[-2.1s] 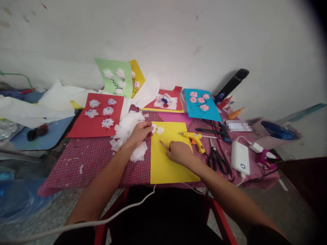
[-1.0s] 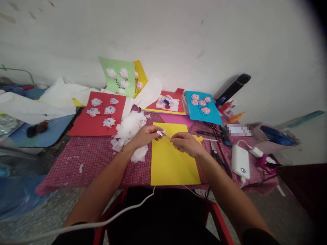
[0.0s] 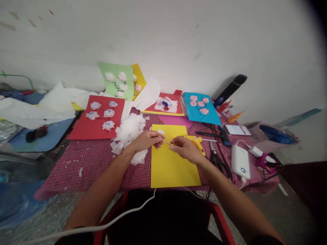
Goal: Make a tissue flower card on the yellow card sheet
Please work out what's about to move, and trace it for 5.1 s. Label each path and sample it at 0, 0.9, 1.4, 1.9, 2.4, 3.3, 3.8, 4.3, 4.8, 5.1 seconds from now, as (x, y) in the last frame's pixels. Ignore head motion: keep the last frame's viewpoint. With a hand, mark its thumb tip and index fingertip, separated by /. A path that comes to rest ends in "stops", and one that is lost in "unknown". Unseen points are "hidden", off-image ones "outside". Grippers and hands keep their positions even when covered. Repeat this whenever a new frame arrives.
thin wooden stick: (170, 144) (154, 119) hidden hidden hidden (155, 118) (187, 148) (183, 151) (154, 139) (159, 138)
small white tissue piece: (161, 140) hidden hidden hidden hidden hidden (159, 132) stops
left hand: (163, 139)/(164, 139) (154, 128)/(152, 133) (156, 130)/(157, 133) (156, 131)/(155, 133) (155, 131)/(154, 133) (150, 132)/(154, 131) (151, 134)/(157, 134) (145, 125)/(148, 124) (144, 123)/(145, 120) (145, 123)/(146, 121)
right hand: (170, 145)/(172, 147) (150, 115)/(153, 120) (150, 121)/(152, 123) (151, 122)/(153, 125) (151, 123)/(154, 127) (153, 118)/(158, 124) (194, 149)/(192, 148) (187, 154)/(186, 152) (153, 140)/(149, 139) (161, 138)/(159, 137)

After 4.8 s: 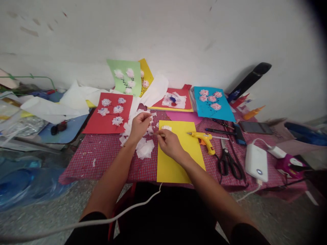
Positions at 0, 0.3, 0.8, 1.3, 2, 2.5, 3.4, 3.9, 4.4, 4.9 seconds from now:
thin wooden stick: (160, 135) (165, 134) (178, 138) (183, 141) (183, 139) (186, 140) (184, 142) (187, 146) (188, 147) (185, 139)
small white tissue piece: hidden hidden (155, 138) (157, 134) (165, 134) (167, 133) (169, 139) (172, 143) (174, 146) hidden
left hand: (151, 119)/(151, 116) (152, 119)/(152, 117) (155, 135)/(154, 135) (158, 135)/(155, 137) (167, 133)/(166, 133) (168, 133)/(166, 133) (171, 139)/(170, 138) (175, 145)/(173, 144) (177, 149)/(175, 148) (173, 142)/(174, 143)
right hand: (159, 136)/(156, 135) (167, 134)/(165, 133) (183, 138)/(181, 138) (191, 144)/(189, 142) (188, 144)/(187, 141) (191, 144)/(190, 141) (194, 141)/(193, 143) (195, 146)/(193, 145) (195, 145)/(194, 148) (190, 137)/(190, 140)

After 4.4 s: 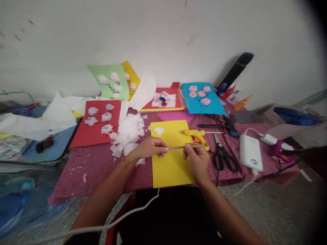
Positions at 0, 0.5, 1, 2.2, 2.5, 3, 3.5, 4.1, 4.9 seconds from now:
thin wooden stick: (180, 148) (176, 141) (167, 117) (165, 111) (160, 109) (164, 114) (159, 109) (163, 121) (162, 118)
yellow hot glue gun: (197, 136) (197, 136) (197, 136) (198, 136) (204, 127) (205, 130) (221, 124) (180, 129) (182, 127)
yellow card sheet: (173, 152) (173, 152) (173, 152) (173, 152) (181, 147) (177, 150) stops
left hand: (169, 151)/(168, 150) (165, 144)/(167, 145) (161, 126)/(163, 127) (160, 125)/(161, 126) (157, 123)/(159, 125) (158, 125)/(160, 125) (155, 122)/(156, 123) (156, 132)/(155, 133) (157, 130)/(157, 132)
right hand: (187, 145)/(186, 148) (180, 138)/(181, 141) (167, 114)/(169, 119) (199, 140)/(202, 145) (203, 133)/(203, 137) (204, 134)/(204, 138) (211, 134)/(211, 137) (179, 136)/(179, 139) (176, 134)/(180, 140)

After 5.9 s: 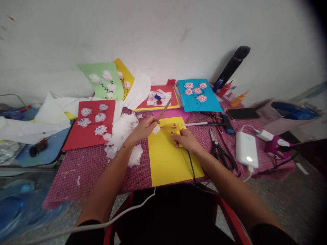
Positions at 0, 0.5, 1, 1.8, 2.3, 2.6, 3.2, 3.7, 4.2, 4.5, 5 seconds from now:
thin wooden stick: (163, 112) (166, 115) (164, 113) (163, 113) (164, 114) (164, 114) (158, 108) (154, 112) (154, 112) (150, 106) (141, 106)
yellow hot glue gun: (176, 129) (175, 130) (176, 129) (174, 129) (175, 129) (176, 128) (178, 127) (177, 126) (176, 123) (174, 120) (171, 119)
left hand: (157, 123)/(159, 123) (157, 124)/(159, 126) (157, 125)/(159, 126) (157, 125)/(158, 126) (157, 125)/(158, 127) (157, 125)/(158, 127) (154, 121)/(156, 122) (148, 124)/(147, 126) (147, 124)/(147, 126) (149, 119)/(148, 122) (147, 118)/(145, 118)
right hand: (172, 135)/(175, 139) (171, 136)/(175, 139) (171, 136)/(174, 138) (170, 136)/(174, 138) (171, 136)/(175, 141) (173, 135)/(177, 140) (174, 135)/(177, 139) (172, 133)/(176, 138) (173, 130)/(177, 136) (171, 126)/(176, 132) (167, 125)/(173, 130)

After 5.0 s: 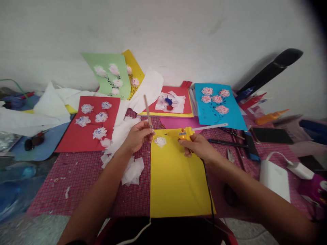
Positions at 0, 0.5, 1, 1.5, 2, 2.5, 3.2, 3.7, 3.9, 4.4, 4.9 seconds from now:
thin wooden stick: (148, 114) (146, 117) (148, 117) (153, 119) (155, 122) (156, 123) (159, 123) stops
yellow hot glue gun: (183, 135) (180, 129) (177, 127) (176, 127) (178, 127) (182, 127) (183, 127) (183, 128) (193, 130) (204, 154) (198, 159)
small white tissue piece: (153, 133) (155, 132) (156, 131) (159, 133) (161, 134) (162, 136) (162, 135) (162, 136) (162, 136) stops
left hand: (154, 130)/(151, 128) (155, 129)/(155, 131) (155, 127)/(155, 131) (158, 130)/(159, 133) (160, 132)/(161, 136) (160, 132)/(157, 139) (162, 132)/(158, 140) (161, 132)/(158, 139) (161, 132)/(157, 139) stops
right hand: (178, 142)/(184, 149) (177, 137)/(184, 141) (175, 135)/(180, 139) (173, 135)/(181, 140) (176, 135)/(185, 140) (179, 134)/(186, 140) (179, 136)/(186, 141) (180, 136)/(185, 141) (188, 135)/(189, 144) (203, 150)/(203, 165) (189, 138)/(192, 141)

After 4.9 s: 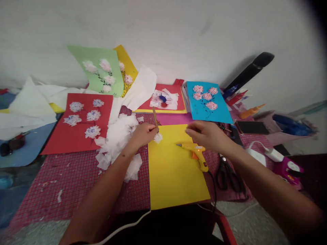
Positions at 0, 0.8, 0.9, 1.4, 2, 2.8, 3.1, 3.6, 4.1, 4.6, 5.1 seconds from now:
thin wooden stick: (155, 120) (162, 122) (161, 122) (163, 121) (162, 123) (163, 123) (163, 122) (165, 122) (169, 122) (167, 124) (167, 125)
left hand: (158, 129)/(151, 136) (156, 131)/(159, 133) (156, 131)/(159, 133) (156, 132)/(158, 135) (157, 132)/(159, 135) (158, 132)/(160, 133) (157, 133)/(158, 137) (157, 133)/(158, 137) (156, 131)/(156, 138) (155, 132)/(160, 134) (153, 132)/(161, 132)
right hand: (185, 132)/(187, 134) (160, 122)/(161, 123) (161, 122)/(160, 123) (162, 122)/(160, 121) (162, 122)/(161, 121) (163, 123)/(162, 121) (163, 123)/(162, 122) (165, 120)/(165, 119) (170, 120)/(170, 119) (167, 124)/(166, 123) (167, 124)/(166, 124)

